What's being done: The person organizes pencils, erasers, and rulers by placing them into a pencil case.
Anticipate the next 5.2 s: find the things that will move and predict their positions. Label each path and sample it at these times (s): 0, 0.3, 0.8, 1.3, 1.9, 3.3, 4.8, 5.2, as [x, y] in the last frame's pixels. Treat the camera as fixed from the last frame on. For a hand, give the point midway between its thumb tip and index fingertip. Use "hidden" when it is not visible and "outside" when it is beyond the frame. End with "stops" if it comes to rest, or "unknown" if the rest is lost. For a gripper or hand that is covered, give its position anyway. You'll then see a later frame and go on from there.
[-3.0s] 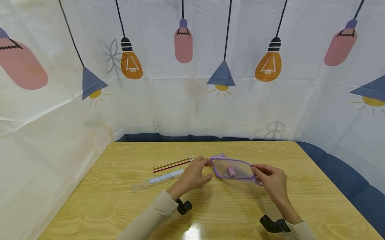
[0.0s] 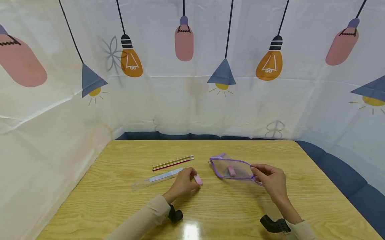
pink eraser: [198, 180] [198, 180] [198, 179] [197, 178] [200, 174] [213, 165] [226, 169] [227, 169]
left hand: [199, 184] [199, 184] [199, 184] [198, 182] [201, 178] [215, 168] [227, 171] [228, 172]

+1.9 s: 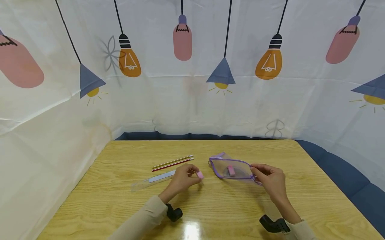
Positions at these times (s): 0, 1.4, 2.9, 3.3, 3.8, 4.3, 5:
pink eraser: [200, 175] [213, 165] [225, 169] stops
left hand: [201, 178] [214, 168] [226, 171] stops

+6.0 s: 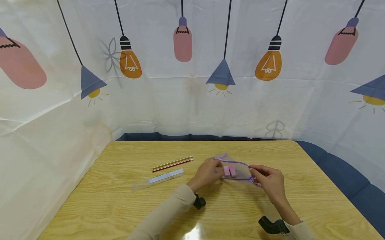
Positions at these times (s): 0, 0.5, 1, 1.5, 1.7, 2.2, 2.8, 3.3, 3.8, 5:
left hand: [224, 172] [218, 172] [214, 172] [211, 172] [209, 172] [205, 171] [193, 165] [182, 163] [167, 166] [158, 181]

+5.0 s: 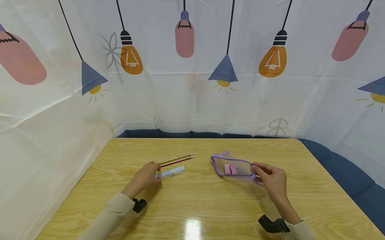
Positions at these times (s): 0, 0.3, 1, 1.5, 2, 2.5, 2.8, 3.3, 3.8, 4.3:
clear ruler with white label: [161, 175] [162, 175] [163, 176] [163, 175] [166, 173] [177, 168] [186, 167] [195, 168] [205, 168] [214, 170]
left hand: [159, 178] [159, 180] [158, 185] [159, 184] [161, 180] [174, 174] [184, 173] [192, 172] [202, 172] [210, 173]

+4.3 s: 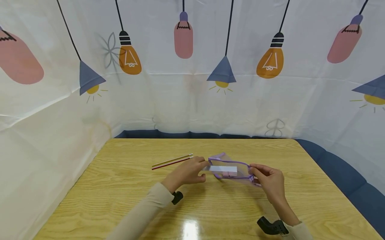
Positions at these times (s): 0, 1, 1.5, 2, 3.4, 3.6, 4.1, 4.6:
clear ruler with white label: [214, 169] [226, 172] [231, 173] hidden hidden [239, 177] [237, 175] [236, 173]
left hand: [209, 173] [221, 173] [226, 173] unknown

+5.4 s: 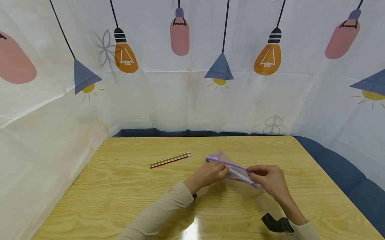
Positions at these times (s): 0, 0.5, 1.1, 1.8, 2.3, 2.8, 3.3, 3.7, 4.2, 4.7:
clear ruler with white label: [234, 173] [235, 174] [234, 175] [232, 176] [235, 177] [233, 176] [230, 176] [228, 179] [233, 175] [237, 176]
left hand: [227, 173] [228, 174] [227, 170] [229, 175] [230, 177] [229, 171] [227, 175] [225, 181] [229, 178] [231, 175]

